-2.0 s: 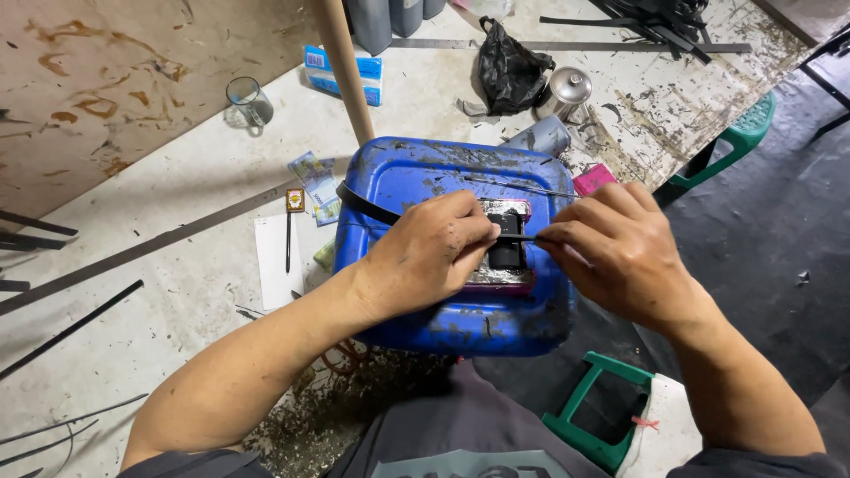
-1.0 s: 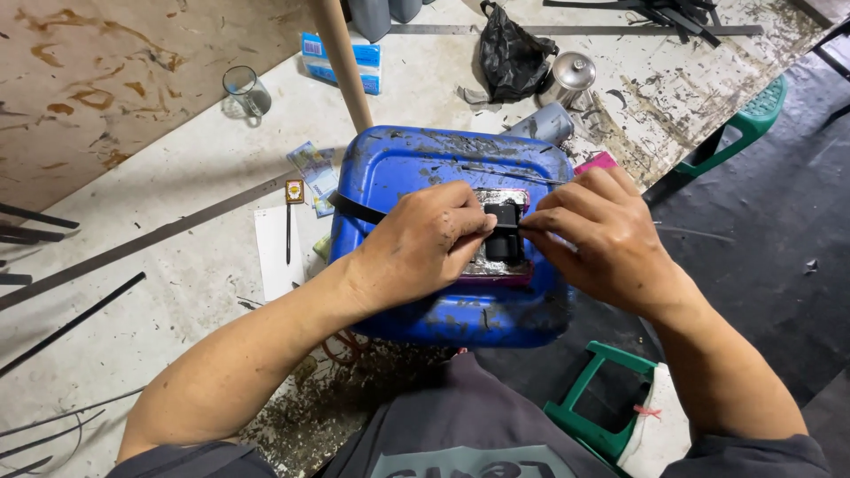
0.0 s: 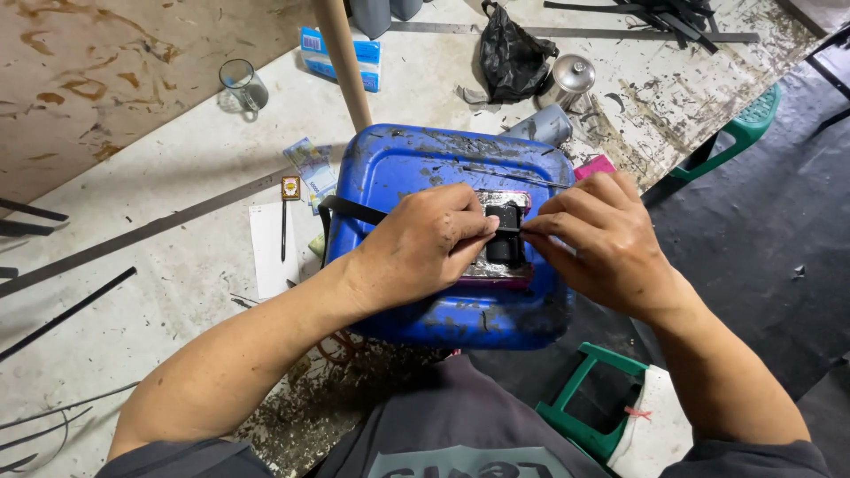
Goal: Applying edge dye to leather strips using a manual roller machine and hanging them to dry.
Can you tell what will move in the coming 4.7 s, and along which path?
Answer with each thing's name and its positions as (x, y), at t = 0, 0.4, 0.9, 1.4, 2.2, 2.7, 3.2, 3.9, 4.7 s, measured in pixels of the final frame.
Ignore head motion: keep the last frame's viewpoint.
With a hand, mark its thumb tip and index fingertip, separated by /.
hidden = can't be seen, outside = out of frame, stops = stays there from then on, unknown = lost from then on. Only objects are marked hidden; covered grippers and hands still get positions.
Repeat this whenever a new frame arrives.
black leather strip: (507, 231) (517, 231) (526, 233) (533, 235) (545, 236) (550, 237) (552, 238) (560, 238) (553, 238)
right hand: (520, 233)/(530, 228) (536, 241)/(545, 229) (542, 242)/(551, 233) (535, 246)/(544, 232) (559, 242)/(574, 243) (566, 243)/(581, 243) (566, 244)/(579, 245) (533, 245)/(542, 231) (560, 243)/(573, 242)

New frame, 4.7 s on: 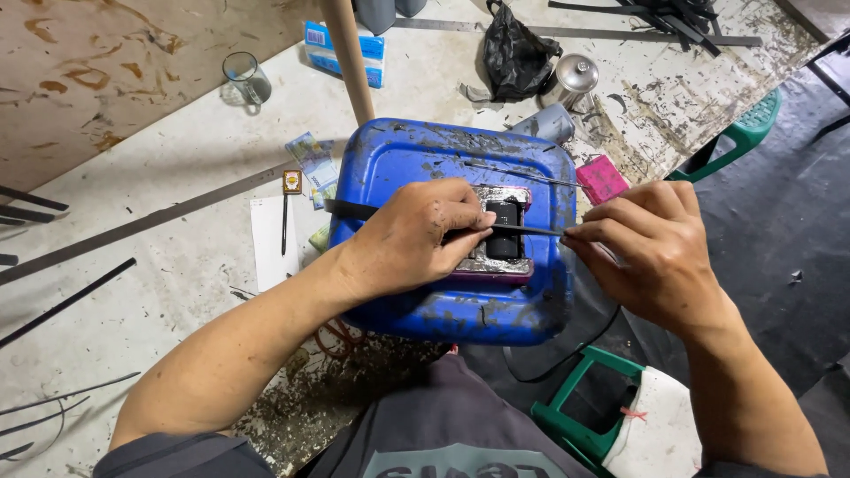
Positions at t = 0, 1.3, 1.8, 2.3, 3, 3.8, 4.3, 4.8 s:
black leather strip: (555, 234) (665, 231) (820, 219) (684, 251) (578, 242) (512, 233) (496, 219) (500, 218)
left hand: (492, 231)/(490, 227) (492, 228)/(489, 227) (547, 239)/(548, 233) (492, 240)/(499, 233) (444, 229)/(441, 232) (440, 224)/(435, 229) (427, 216)/(427, 218) (432, 217)/(427, 213)
right hand: (561, 239)/(574, 238) (697, 232)/(714, 241) (828, 244)/(836, 232) (709, 244)/(727, 259) (598, 251)/(617, 245) (525, 236)/(536, 231) (523, 216)/(526, 214) (524, 216)/(529, 214)

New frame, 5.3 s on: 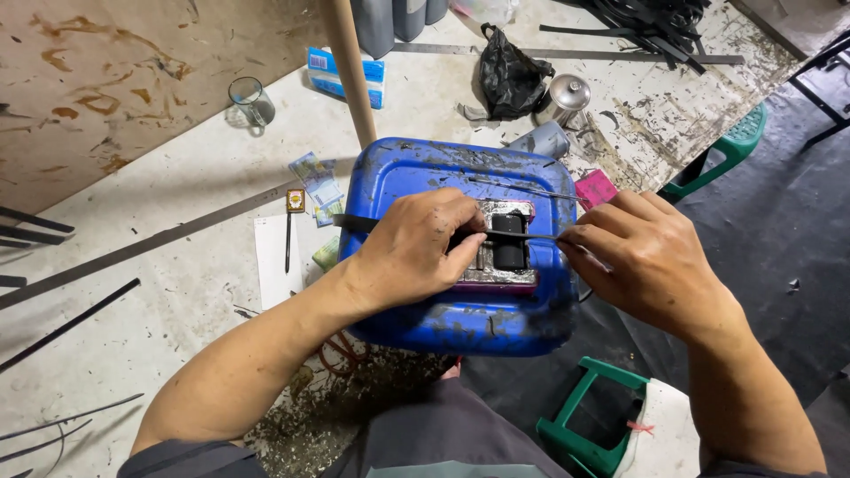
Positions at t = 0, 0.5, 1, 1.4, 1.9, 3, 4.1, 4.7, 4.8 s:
black leather strip: (542, 238) (520, 241) (526, 241) (508, 244) (513, 245) (542, 248) (550, 245) (595, 245) (604, 248)
left hand: (477, 237)/(470, 233) (488, 244)/(475, 243) (484, 244)/(475, 244) (485, 243)/(478, 249) (481, 240)/(473, 257) (488, 247)/(472, 248) (485, 248)/(483, 254) (524, 248)/(509, 248) (517, 241)/(517, 244)
right hand: (560, 244)/(566, 241) (531, 242)/(543, 242) (539, 240)/(558, 246) (518, 246)/(525, 244) (529, 242)/(537, 250) (560, 252)/(572, 251) (574, 245)/(578, 247) (616, 241)/(634, 252) (624, 245)/(638, 251)

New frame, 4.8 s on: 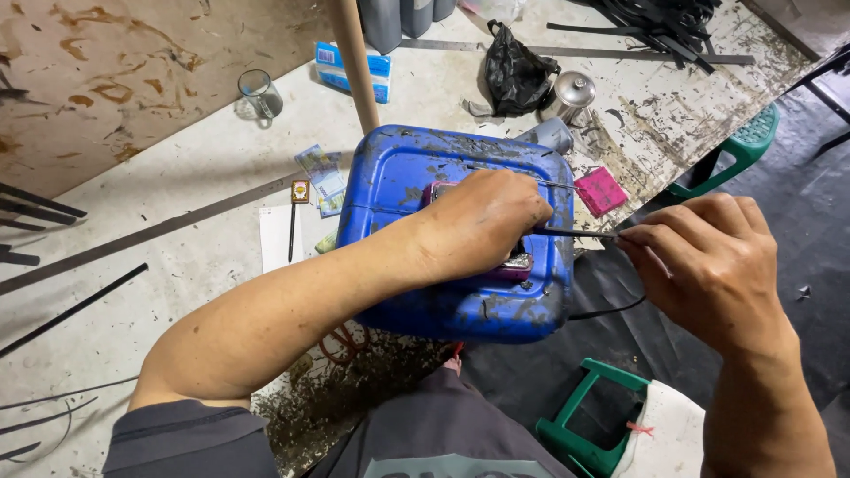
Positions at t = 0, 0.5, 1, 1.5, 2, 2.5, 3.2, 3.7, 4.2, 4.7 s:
black leather strip: (600, 235) (627, 238) (648, 242) (641, 245) (634, 256) (661, 278) (633, 366) (618, 419) outside outside
left hand: (515, 228)/(515, 230) (518, 223)/(536, 229) (562, 226)/(560, 234) (567, 231)/(568, 224) (563, 233)/(565, 224) (579, 244)/(583, 234) (567, 364)/(548, 355) (592, 420)/(579, 428) outside outside
right hand: (620, 232)/(634, 238) (643, 234)/(658, 243) (663, 237)/(684, 250) (657, 248)/(694, 272) (649, 256)/(686, 292) (673, 282)/(707, 316) (645, 384)/(655, 398) (619, 418)/(630, 425) outside outside

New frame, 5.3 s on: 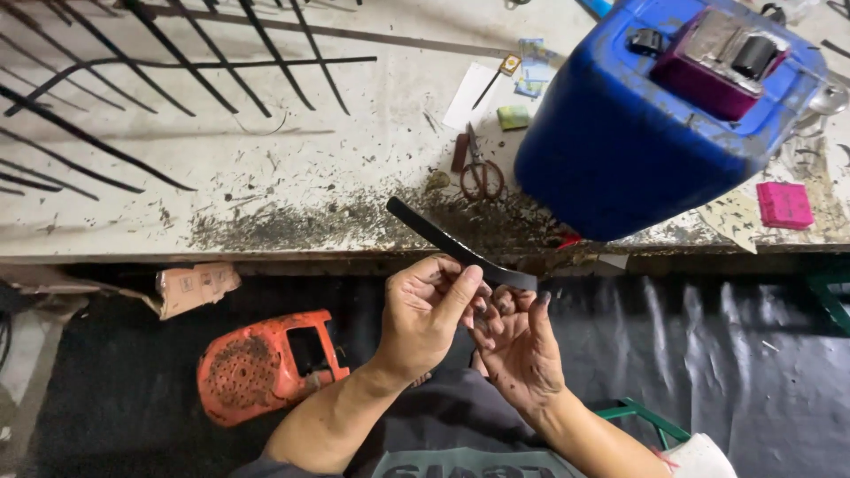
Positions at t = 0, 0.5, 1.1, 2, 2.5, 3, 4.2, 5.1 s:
black leather strip: (515, 279) (434, 340) (444, 386) outside outside outside outside outside
left hand: (480, 271)/(480, 291) (383, 355)/(385, 363) (385, 408)/(389, 412) outside outside outside outside outside
right hand: (544, 294)/(513, 297) (436, 346)/(435, 362) (441, 384)/(438, 391) outside outside outside outside outside

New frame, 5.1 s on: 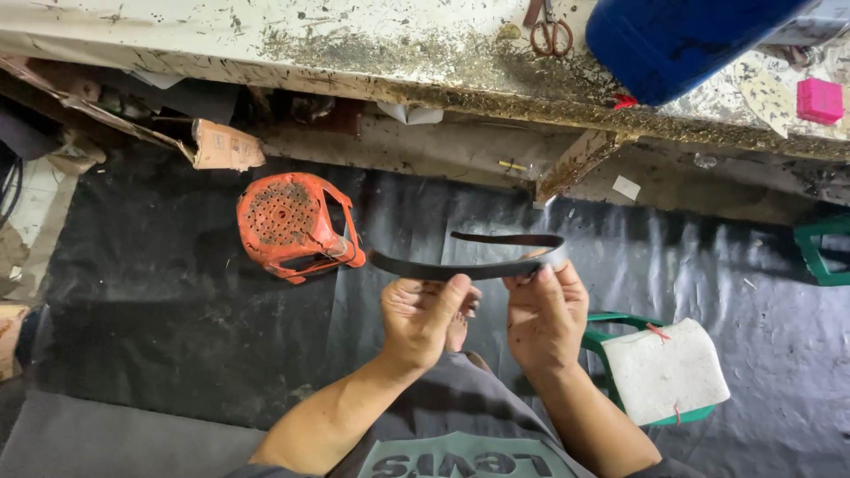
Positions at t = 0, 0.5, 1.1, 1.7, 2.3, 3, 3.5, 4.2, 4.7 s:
black leather strip: (529, 266) (526, 263) (524, 270) (514, 283) (496, 306) (492, 342) (561, 396) outside outside
left hand: (464, 278)/(467, 286) (459, 278)/(463, 284) (475, 284)/(476, 290) (449, 304)/(451, 311) (416, 320)/(425, 336) (428, 356)/(428, 362) (489, 410)/(492, 418) outside outside
right hand: (542, 268)/(537, 274) (547, 265)/(542, 269) (516, 281)/(515, 287) (509, 294)/(505, 293) (517, 312)/(515, 314) (538, 341)/(535, 351) (568, 403)/(570, 413) outside outside

